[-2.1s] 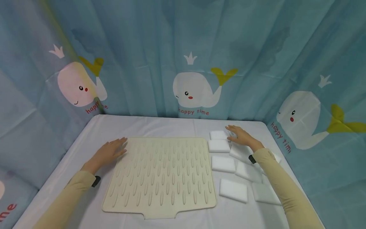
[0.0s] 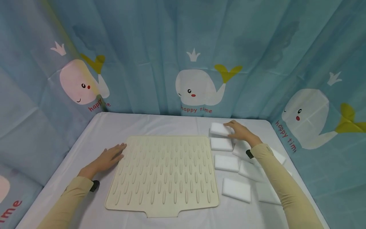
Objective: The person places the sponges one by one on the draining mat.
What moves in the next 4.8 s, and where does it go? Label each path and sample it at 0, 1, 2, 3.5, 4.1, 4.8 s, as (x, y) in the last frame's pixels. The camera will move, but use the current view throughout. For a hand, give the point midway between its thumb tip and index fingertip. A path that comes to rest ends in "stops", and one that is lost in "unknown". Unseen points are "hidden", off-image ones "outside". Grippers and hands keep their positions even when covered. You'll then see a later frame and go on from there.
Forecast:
white rectangular sponge: (221, 130) (205, 134) (197, 142) stops
right hand: (223, 131) (207, 135) (199, 143) (219, 138) (232, 138) (243, 141)

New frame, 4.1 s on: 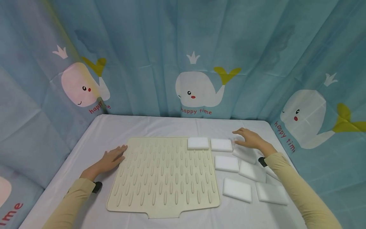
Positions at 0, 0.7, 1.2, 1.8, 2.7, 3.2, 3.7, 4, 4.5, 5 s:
white rectangular sponge: (244, 141) (244, 141) (245, 142) (245, 142) (245, 138) (240, 137) (233, 135) (229, 136) (220, 139) (211, 143)
right hand: (232, 138) (242, 141) (246, 144) (246, 144) (246, 140) (241, 138) (234, 137) (229, 138) (220, 140) (211, 145)

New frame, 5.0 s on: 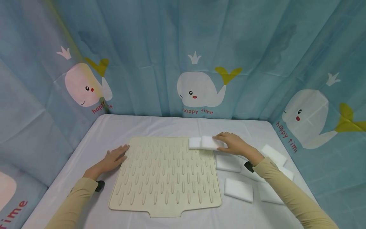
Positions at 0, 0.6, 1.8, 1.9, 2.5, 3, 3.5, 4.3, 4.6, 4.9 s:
white rectangular sponge: (212, 143) (203, 151) (200, 157) stops
right hand: (212, 145) (203, 152) (199, 158) (199, 158) (210, 155) (224, 152) (239, 150) (259, 152) (263, 155) (265, 156)

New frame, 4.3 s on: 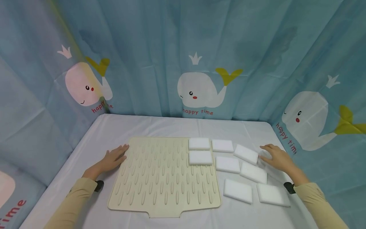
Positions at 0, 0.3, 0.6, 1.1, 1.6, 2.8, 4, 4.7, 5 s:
white rectangular sponge: (273, 156) (273, 156) (273, 156) (272, 156) (272, 156) (267, 148) (248, 145) (236, 145) (230, 147)
right hand: (259, 153) (263, 156) (264, 158) (265, 159) (266, 157) (263, 147) (243, 143) (231, 145) (224, 147)

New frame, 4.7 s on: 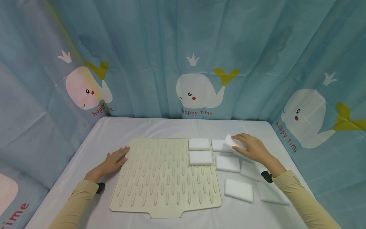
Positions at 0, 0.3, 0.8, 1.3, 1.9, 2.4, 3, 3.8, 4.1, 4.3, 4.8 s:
white rectangular sponge: (236, 144) (230, 146) (221, 152) (211, 161) (203, 171) stops
right hand: (230, 144) (224, 147) (214, 154) (204, 162) (195, 174) (194, 176) (201, 173) (223, 164) (231, 164) (237, 164) (250, 165)

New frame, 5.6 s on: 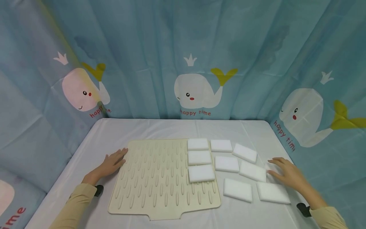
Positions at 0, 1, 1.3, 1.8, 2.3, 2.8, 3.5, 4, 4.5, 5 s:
white rectangular sponge: (277, 172) (278, 169) (273, 167) (260, 165) (249, 164) (238, 165) (224, 170) (214, 177) (205, 188) (203, 193)
right hand: (267, 168) (274, 169) (270, 166) (257, 165) (244, 165) (233, 166) (219, 171) (210, 178) (200, 190) (197, 195)

